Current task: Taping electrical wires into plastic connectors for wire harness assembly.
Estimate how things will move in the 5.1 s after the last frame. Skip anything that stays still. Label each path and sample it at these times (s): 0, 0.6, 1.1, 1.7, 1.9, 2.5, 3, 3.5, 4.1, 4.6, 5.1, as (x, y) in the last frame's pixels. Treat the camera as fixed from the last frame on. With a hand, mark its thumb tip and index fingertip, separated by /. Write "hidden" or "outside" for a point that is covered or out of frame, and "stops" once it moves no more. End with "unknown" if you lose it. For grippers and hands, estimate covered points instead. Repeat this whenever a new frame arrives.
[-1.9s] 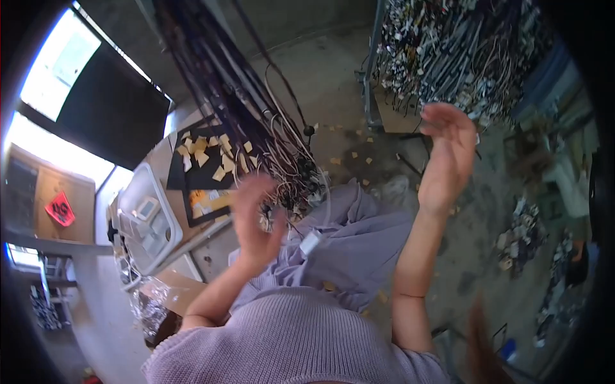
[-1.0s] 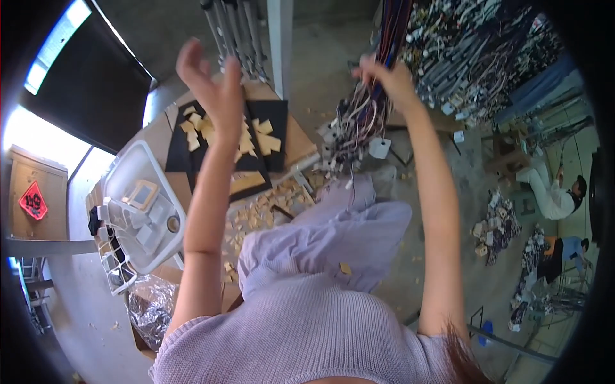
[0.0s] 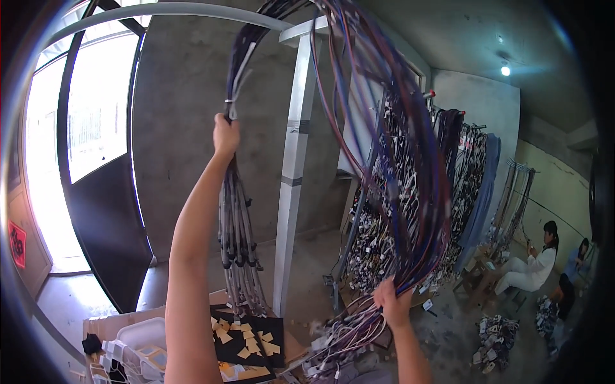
bundle of wire harnesses: (408, 211) (354, 273) (282, 312) (262, 302) (280, 314) stops
gray tape roll: outside outside outside outside outside outside (175, 383) outside outside stops
left hand: (235, 119)/(227, 118) (175, 196)/(168, 190) (233, 232)/(270, 234) (239, 275)/(230, 249) (209, 325)/(191, 311) outside (181, 383)/outside outside outside outside outside
right hand: (387, 280)/(385, 291) (334, 198)/(355, 227) (265, 206)/(271, 235) (318, 236)/(322, 242) (328, 347)/(330, 341) outside outside outside outside outside outside

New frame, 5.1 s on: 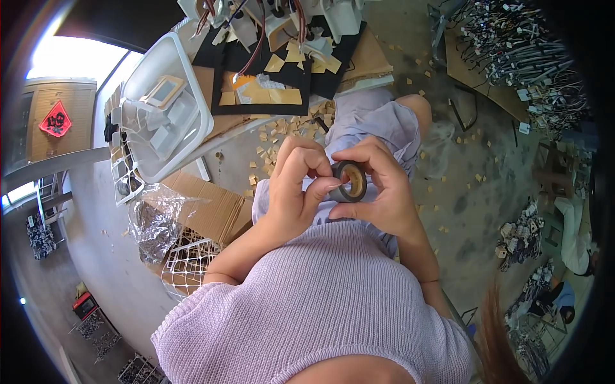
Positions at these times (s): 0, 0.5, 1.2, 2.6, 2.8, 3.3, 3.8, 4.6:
gray tape roll: (348, 181) (365, 162) (401, 157) (376, 174) (390, 147) (379, 165) (379, 164) (294, 127)
white plastic connector housing: hidden hidden (305, 213) (336, 165) (315, 147) (308, 148) (331, 156) (329, 145)
left hand: (342, 181)/(327, 169) (336, 168)/(334, 152) (292, 266)/(312, 201) (353, 182)/(355, 135) (339, 172)/(338, 123) (331, 177)/(351, 135) (346, 171)/(348, 130) (353, 174)/(365, 141)
right hand: (331, 221)/(339, 159) (355, 194)/(356, 148) (405, 195)/(390, 133) (365, 215)/(359, 152) (369, 181)/(383, 112) (370, 192)/(377, 128) (360, 193)/(379, 133) (359, 208)/(354, 115)

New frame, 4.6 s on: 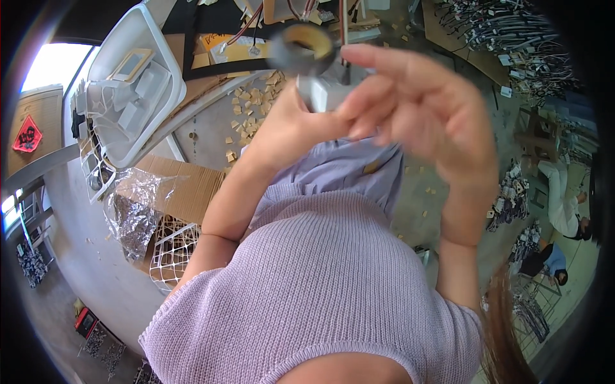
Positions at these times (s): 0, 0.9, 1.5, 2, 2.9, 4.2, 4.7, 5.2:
gray tape roll: (303, 48) (337, 90) (375, 92) (362, 104) (389, 87) (310, 93) (360, 108) (414, 67)
white plastic connector housing: (327, 91) (344, 179) (321, 94) (340, 174) (329, 127) (285, 106) (307, 139) (299, 120)
left hand: (359, 120)/(365, 87) (321, 174)/(372, 234) (340, 118)/(343, 98) (324, 145)/(390, 187) (347, 115)/(369, 133) (300, 93)/(297, 85) (328, 110)/(336, 115) (326, 123)/(325, 123)
right hand: (386, 145)/(359, 51) (364, 127)/(359, 126) (369, 117)/(351, 89) (386, 166)/(327, 101) (380, 122)/(359, 87) (328, 101)/(320, 78) (338, 115)/(336, 98) (340, 129)/(346, 108)

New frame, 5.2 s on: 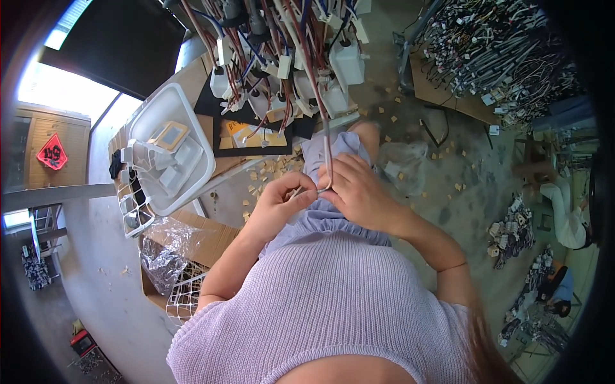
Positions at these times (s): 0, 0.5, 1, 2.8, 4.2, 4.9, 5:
gray tape roll: (365, 154) (404, 109) (412, 98) (356, 178) (313, 134) (377, 138) (297, 120)
white plastic connector housing: (296, 195) (236, 148) hidden hidden hidden hidden hidden
white plastic connector housing: (347, 64) (347, 64) (362, 101) (334, 143) (319, 149) (326, 144) (322, 144)
left hand: (314, 197)/(314, 196) (244, 163)/(231, 134) (366, 146)/(338, 95) (349, 163)/(333, 117) (343, 158)/(342, 133) (343, 173)/(352, 154) (345, 164)/(342, 145)
right hand: (324, 200)/(327, 185) (406, 83)/(398, 85) (380, 102)/(378, 101) (368, 219)/(350, 117) (374, 147)/(346, 129) (371, 137)/(356, 134) (380, 138)/(343, 130)

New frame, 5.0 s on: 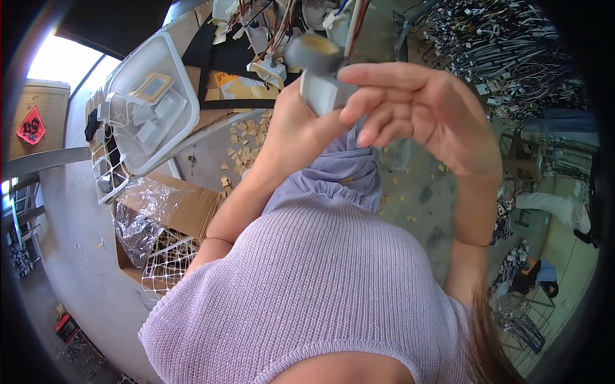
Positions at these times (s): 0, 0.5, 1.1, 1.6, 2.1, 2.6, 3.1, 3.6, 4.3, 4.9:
gray tape roll: (314, 54) (395, 81) (374, 89) (342, 62) (349, 86) (418, 43) (472, 17) (468, 25) (461, 40) (452, 67)
white plastic connector housing: (327, 93) (331, 119) (325, 137) (335, 135) (333, 163) (285, 147) (221, 68) hidden hidden hidden
white plastic connector housing: hidden hidden hidden hidden outside outside outside (438, 66) (384, 37) (388, 30)
left hand: (352, 115)/(349, 97) (344, 125)/(368, 125) (340, 112)/(365, 108) (355, 114)/(362, 97) (340, 119)/(360, 128) (310, 159)/(314, 152) (216, 81)/(212, 48) (455, 112)/(420, 16) (392, 73)/(397, 9) (402, 56)/(403, 2)
right hand: (411, 81)/(360, 74) (380, 110)/(362, 79) (356, 121)/(355, 87) (325, 72)/(324, 42) (325, 102)/(315, 82) (337, 158)/(349, 143) outside (476, 87)/(460, 93) (450, 67)/(448, 6) (446, 123)/(428, 10)

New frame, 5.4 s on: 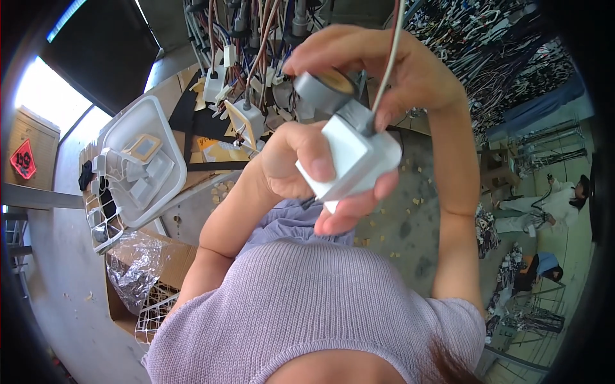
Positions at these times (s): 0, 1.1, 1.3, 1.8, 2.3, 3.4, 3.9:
gray tape roll: (326, 89) (370, 99) (305, 66) (388, 86) (366, 94) (326, 78) hidden
white plastic connector housing: (350, 161) (330, 93) (329, 112) (327, 126) (338, 155) (329, 134) (293, 167)
left hand: (317, 163)/(386, 192) (342, 117)/(340, 92) (340, 129)/(357, 114) (326, 137)/(364, 135) (330, 77)/(385, 145) (335, 89)/(347, 91) (321, 161)/(323, 148)
right hand: (385, 137)/(307, 62) (377, 101)/(360, 90) (413, 76)/(349, 72) (386, 110)/(363, 85) (377, 143)/(330, 88) (353, 93)/(350, 95) (336, 153)/(349, 139)

